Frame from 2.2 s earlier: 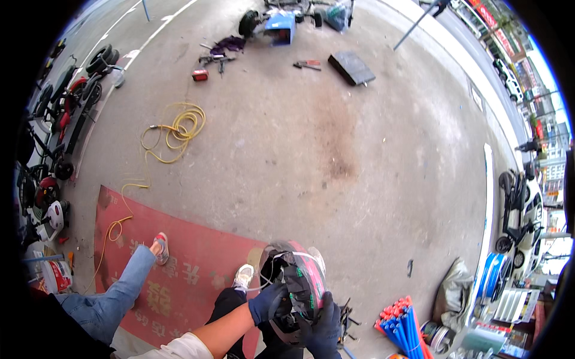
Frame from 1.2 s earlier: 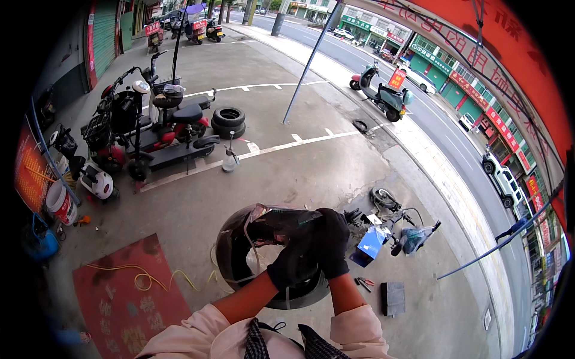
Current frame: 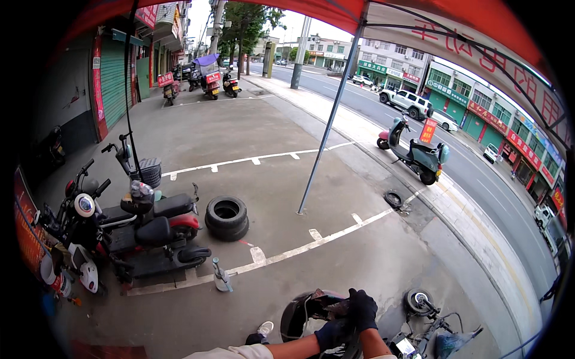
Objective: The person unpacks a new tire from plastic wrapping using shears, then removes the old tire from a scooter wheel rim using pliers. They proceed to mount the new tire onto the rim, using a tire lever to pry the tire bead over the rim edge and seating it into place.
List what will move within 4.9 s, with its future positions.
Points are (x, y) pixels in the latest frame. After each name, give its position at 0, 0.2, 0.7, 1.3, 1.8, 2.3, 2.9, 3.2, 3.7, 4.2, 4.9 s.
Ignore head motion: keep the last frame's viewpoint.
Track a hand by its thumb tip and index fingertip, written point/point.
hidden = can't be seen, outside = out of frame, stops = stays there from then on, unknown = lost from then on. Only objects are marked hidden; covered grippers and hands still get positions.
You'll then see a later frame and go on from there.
new black tire: (314, 323) (329, 299) (322, 280) (361, 234) (365, 214) (383, 187) (388, 177) (376, 169) (379, 153) (378, 158) (389, 168)
plastic tire wrapping: (323, 305) (340, 295) (329, 291) (337, 251) (363, 230) (357, 205) (412, 201) (412, 201) (408, 201) (405, 210) (398, 218)
brass valve stem: hidden hidden hidden hidden hidden hidden hidden hidden (374, 145) (376, 149) (393, 155)
left hand: (350, 321)/(354, 322) (353, 300)/(351, 304) (361, 278)/(361, 280) (372, 221)/(364, 222) (379, 186)/(376, 186) (393, 178)/(390, 179) (390, 158)/(392, 164) (386, 158)/(382, 161) (374, 139)/(375, 148) (377, 145)/(377, 152) (398, 156)/(395, 159)
right hand: (348, 299)/(351, 296) (361, 289)/(363, 290) (385, 282)/(378, 291) (399, 251)/(398, 256) (392, 210)/(388, 216) (404, 206)/(400, 212) (449, 178)/(444, 182) (446, 166)/(442, 170) (429, 165)/(427, 169) (424, 175)/(424, 180) (399, 174)/(396, 178)

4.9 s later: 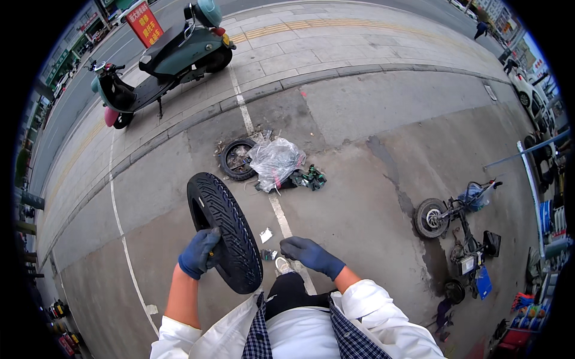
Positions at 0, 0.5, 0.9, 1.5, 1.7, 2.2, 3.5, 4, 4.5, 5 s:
new black tire: (225, 233) (410, 250) (427, 314) outside outside outside (423, 342) stops
red-handled pliers: hidden hidden hidden (480, 267) (480, 267) (480, 267) (480, 267) (479, 268) (503, 304) (477, 302)
brass valve stem: (211, 254) (428, 280) (463, 290) (487, 297) hidden hidden (480, 299) (480, 297) (480, 296) (471, 298)
left hand: (214, 229)/(226, 244) (431, 262)/(424, 263) (446, 277)/(446, 278) (481, 296)/(478, 297) (485, 300)/(481, 299) (500, 313)/(494, 317) (479, 297)/(475, 297) (478, 310)/(475, 311) (480, 298)/(478, 296) (465, 302)/(462, 305)
right hand: (285, 248)/(281, 247) (420, 308)/(426, 291) (444, 325)/(443, 327) outside (442, 357)/(430, 358) (436, 353)/outside (478, 290)/(478, 290) (472, 269)/(475, 267) (501, 304)/(499, 305) (466, 308)/(470, 302)

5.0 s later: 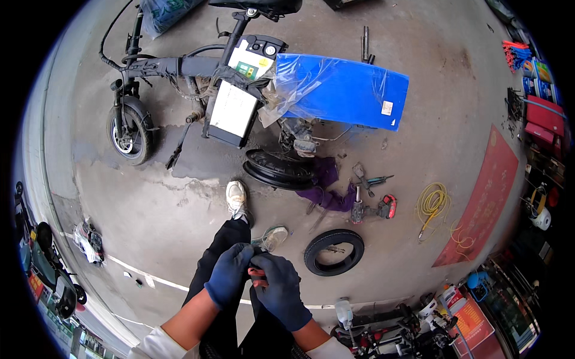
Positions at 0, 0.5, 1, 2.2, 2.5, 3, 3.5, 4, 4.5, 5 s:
red-handled pliers: (257, 275) (314, 210) (302, 192) (289, 192) (293, 191) (355, 208) (372, 219) (306, 206) (298, 191) (302, 193)
brass valve stem: (286, 208) (296, 197) (286, 188) (287, 192) (286, 192) (312, 196) (312, 196) (312, 196) (312, 196) (311, 190)
black scooter wheel rim: (279, 170) (279, 170) (279, 170) (292, 183) (288, 182) (298, 174) (303, 169) (300, 165) stops
left hand: (251, 248)/(260, 251) (285, 190)/(288, 188) (283, 178)/(289, 171) (282, 188)/(301, 173) (279, 188)/(294, 175) (286, 182)/(299, 173) (294, 178)/(303, 167) (289, 166)/(300, 158) stops
right hand: (254, 279)/(256, 259) (303, 203)/(305, 199) (301, 183)/(304, 177) (301, 192)/(300, 182) (298, 189)/(300, 181) (362, 197)/(361, 193) (372, 234)/(369, 222) (293, 216)/(293, 214) (288, 196)/(295, 192) (294, 204)/(300, 201)

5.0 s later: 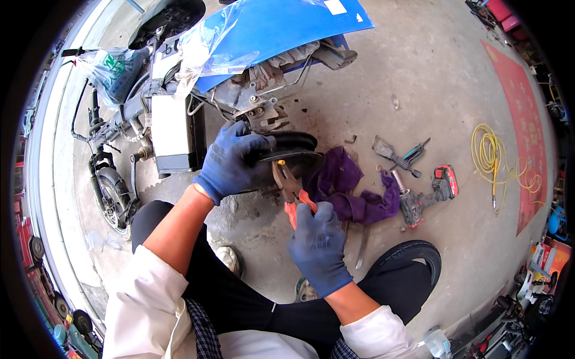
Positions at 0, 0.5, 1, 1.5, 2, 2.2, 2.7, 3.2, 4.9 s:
new black tire: (411, 260) (411, 260) (411, 260) (411, 260) (411, 260) (411, 260) (411, 260) (411, 260) (513, 271)
red-handled pliers: (293, 193) (290, 214) (293, 212) (306, 198) (348, 211) (333, 230) (324, 253) stops
brass valve stem: (281, 162) (282, 166) (282, 169) (290, 168) (291, 182) stops
black scooter wheel rim: (283, 157) (288, 161) (288, 160) (286, 158) (295, 168) (294, 171) (298, 172) (288, 174) (288, 162)
left hand: (261, 161)/(271, 143) (269, 167)/(279, 146) (271, 166)/(278, 146) (274, 169)/(272, 133) (280, 186)/(281, 148) (274, 190)/(278, 149) (273, 193)/(284, 150) (289, 206)/(295, 158) (288, 191)/(296, 156)
right hand: (301, 225)/(306, 215) (287, 252)/(283, 240) (286, 242)/(289, 230) (315, 231)/(312, 225) (346, 237)/(352, 229) (334, 243)/(343, 235) (308, 182)/(307, 178) (324, 190)/(324, 187) (512, 331)/(516, 296)

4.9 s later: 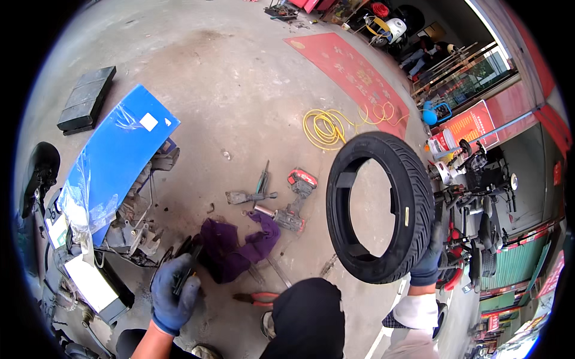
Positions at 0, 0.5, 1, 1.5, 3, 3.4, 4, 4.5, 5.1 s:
new black tire: (379, 208) (285, 319) (458, 254) (438, 267) (321, 277) (373, 245) (449, 220) (447, 209) (438, 244)
black scooter wheel rim: (184, 260) (178, 275) stops
left hand: (197, 282)/(185, 258) (277, 308)/(284, 288) (280, 333)/(279, 312) (279, 333)/(277, 312) (306, 331)/(306, 311) (264, 264)/(258, 255) (275, 288)/(270, 279) (267, 279)/(261, 267) (330, 292)/(319, 291)
right hand: (435, 225)/(414, 208) outside/(314, 320) (384, 255)/(407, 259) (421, 242)/(423, 251) (375, 293)/(347, 289) (402, 246)/(384, 233) (400, 239)/(417, 235) (392, 222)/(408, 219) (432, 248)/(417, 242)

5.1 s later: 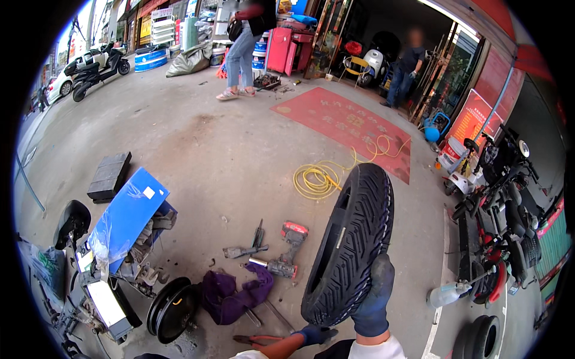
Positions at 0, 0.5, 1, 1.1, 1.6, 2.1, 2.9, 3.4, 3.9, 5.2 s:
new black tire: (349, 244) (252, 302) (266, 312) (262, 316) (266, 309) (266, 306) (240, 308) (250, 292) (255, 288) (255, 272)
black scooter wheel rim: (174, 310) (174, 310) (174, 310) (174, 310) (174, 310) (176, 302) (185, 297) stops
left hand: (332, 332)/(323, 333) (239, 302)/(241, 287) (243, 306)/(248, 293) (244, 309)/(249, 297) (297, 324)/(298, 313) (176, 303)/(159, 282) (177, 301)/(167, 281) (176, 285)/(165, 270) (175, 282)/(162, 268) (174, 275)/(159, 266)
right hand: (380, 256)/(362, 254) (248, 331)/(249, 315) (309, 301)/(292, 295) (304, 299)/(287, 294) (309, 306)/(294, 298) (293, 277)/(275, 275) (266, 272)/(241, 272) (274, 268)/(258, 271) (280, 255)/(265, 257) (269, 240)/(270, 228)

